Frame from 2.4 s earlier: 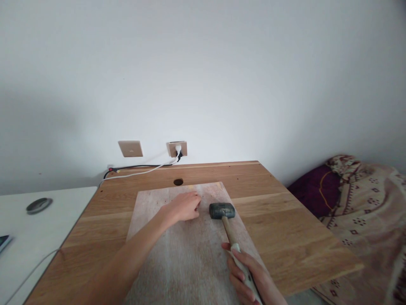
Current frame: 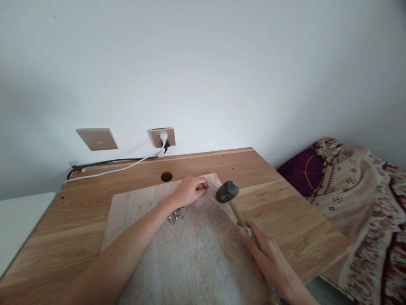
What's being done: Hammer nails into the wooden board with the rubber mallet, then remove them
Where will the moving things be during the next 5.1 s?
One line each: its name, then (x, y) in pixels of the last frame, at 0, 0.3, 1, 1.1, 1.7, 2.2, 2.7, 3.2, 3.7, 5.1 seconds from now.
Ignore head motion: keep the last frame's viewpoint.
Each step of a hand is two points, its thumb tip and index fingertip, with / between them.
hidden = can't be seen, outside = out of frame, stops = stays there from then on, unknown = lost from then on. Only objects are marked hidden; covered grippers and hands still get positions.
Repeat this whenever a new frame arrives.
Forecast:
black rubber mallet with white-wrapped handle: (243, 225) (243, 225) (242, 222) (239, 220) (230, 214) stops
left hand: (205, 191)/(207, 192) (204, 191)/(206, 192) (204, 191)/(207, 192) (203, 190)/(207, 190) (203, 192)/(210, 181) (204, 191)/(209, 182) (203, 192)/(209, 181) (203, 191)/(210, 182) (204, 191)/(209, 182) (188, 200)/(191, 201)
right hand: (242, 230)/(237, 225) (242, 228)/(238, 225) (240, 227)/(235, 222) (238, 226)/(233, 221) (228, 220)/(224, 217) stops

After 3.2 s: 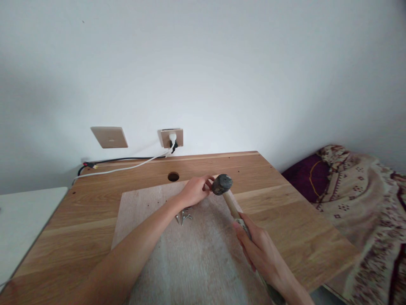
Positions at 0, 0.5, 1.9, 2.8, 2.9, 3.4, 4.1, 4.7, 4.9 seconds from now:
black rubber mallet with white-wrapped handle: (237, 215) (239, 215) (238, 216) (238, 216) (238, 216) (231, 215) (228, 218) stops
left hand: (209, 192)/(216, 184) (210, 192)/(216, 184) (195, 200)/(198, 201) (203, 193)/(202, 194) (203, 193)/(202, 195) (200, 193)/(206, 186) (199, 194)/(205, 183) (186, 205)/(188, 207) (191, 191)/(197, 189)
right hand: (235, 222)/(230, 218) (236, 221)/(230, 220) (235, 221)/(232, 218) (235, 222)/(232, 218) (236, 222)/(232, 219) (229, 221)/(225, 219) (227, 224)/(223, 218) stops

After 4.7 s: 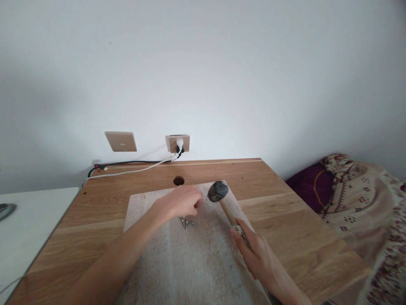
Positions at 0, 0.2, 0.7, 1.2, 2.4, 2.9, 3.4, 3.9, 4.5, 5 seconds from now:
black rubber mallet with white-wrapped handle: (233, 223) (233, 223) (233, 224) (232, 224) hidden hidden (223, 226) (213, 225) (219, 225) (225, 225)
left hand: (191, 209)/(194, 211) (197, 195)/(203, 194) (195, 198)/(198, 200) (198, 201)/(198, 199) (188, 229)/(189, 227) (188, 197)/(188, 199) (186, 201)/(189, 202) (185, 202)/(190, 192) (180, 204)/(184, 200) (193, 222)/(197, 225)

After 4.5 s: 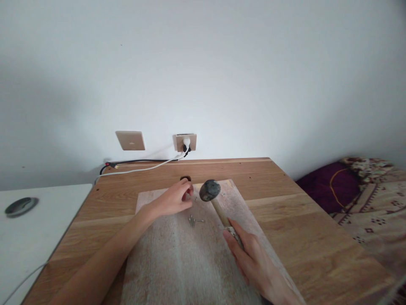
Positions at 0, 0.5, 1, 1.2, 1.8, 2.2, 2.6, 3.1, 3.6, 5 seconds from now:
black rubber mallet with white-wrapped handle: (226, 224) (233, 224) (231, 224) (231, 224) (217, 225) (213, 228) (215, 227) (225, 223) (223, 225) (218, 226)
small silver nail: hidden hidden hidden hidden hidden hidden hidden hidden (193, 217) (180, 200)
left hand: (187, 201)/(191, 198) (200, 220)/(205, 223) (185, 198)/(189, 199) (184, 200)/(189, 201) (188, 202)/(192, 197) (184, 201)/(192, 192) (182, 202)/(187, 194) (191, 224)/(185, 221) (189, 221)/(188, 222) (177, 204)/(180, 204)
right hand: (227, 231)/(224, 222) (230, 229)/(227, 224) (229, 231)/(226, 225) (230, 231)/(227, 224) (216, 233)/(210, 223) (212, 236)/(208, 223) (215, 235)/(211, 223) (222, 230)/(217, 223) (220, 231)/(216, 224) (216, 233)/(211, 226)

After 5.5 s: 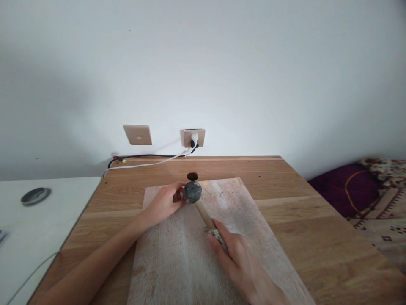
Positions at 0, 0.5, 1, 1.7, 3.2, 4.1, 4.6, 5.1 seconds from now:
black rubber mallet with white-wrapped handle: (212, 227) (212, 227) (233, 221) (230, 227) (206, 228) (226, 220) (219, 222) (209, 224)
small silver nail: hidden hidden hidden hidden hidden (196, 220) (177, 201) (170, 201)
left hand: (183, 200)/(189, 191) (181, 200)/(189, 192) (198, 218)/(199, 214) (196, 224)/(198, 228) (175, 199)/(179, 193) (184, 209)/(183, 208) (178, 204)/(181, 207) (169, 201)/(172, 202)
right hand: (212, 239)/(211, 222) (212, 239)/(211, 222) (229, 228)/(223, 221) (230, 233)/(225, 225) (206, 237)/(204, 223) (220, 226)/(217, 218) (215, 230)/(210, 222) (204, 233)/(200, 224)

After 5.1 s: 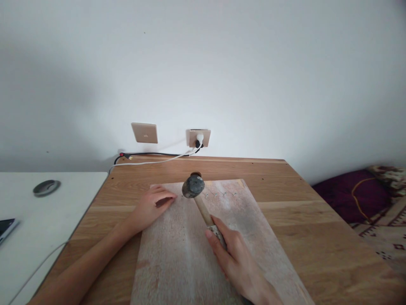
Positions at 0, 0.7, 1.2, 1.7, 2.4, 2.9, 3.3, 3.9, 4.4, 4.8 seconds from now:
black rubber mallet with white-wrapped handle: (211, 224) (194, 227) (241, 244) (290, 250) (392, 262) stops
pale wooden board: (207, 236) (207, 236) (207, 236) (207, 236) (210, 239) (234, 233) (285, 228) (289, 228) (290, 228) (271, 231)
small silver nail: (174, 198) (167, 199) (316, 205) stops
left hand: (173, 198)/(176, 200) (169, 199)/(174, 189) (171, 200)/(175, 191) (171, 199)/(174, 188) (142, 246)/(145, 222) (177, 276)/(190, 253) (246, 275)/(251, 239) (246, 275)/(260, 238) (254, 278)/(266, 242) (230, 279)/(244, 246)
right hand: (207, 231)/(203, 223) (196, 235)/(192, 222) (240, 249)/(228, 251) unknown

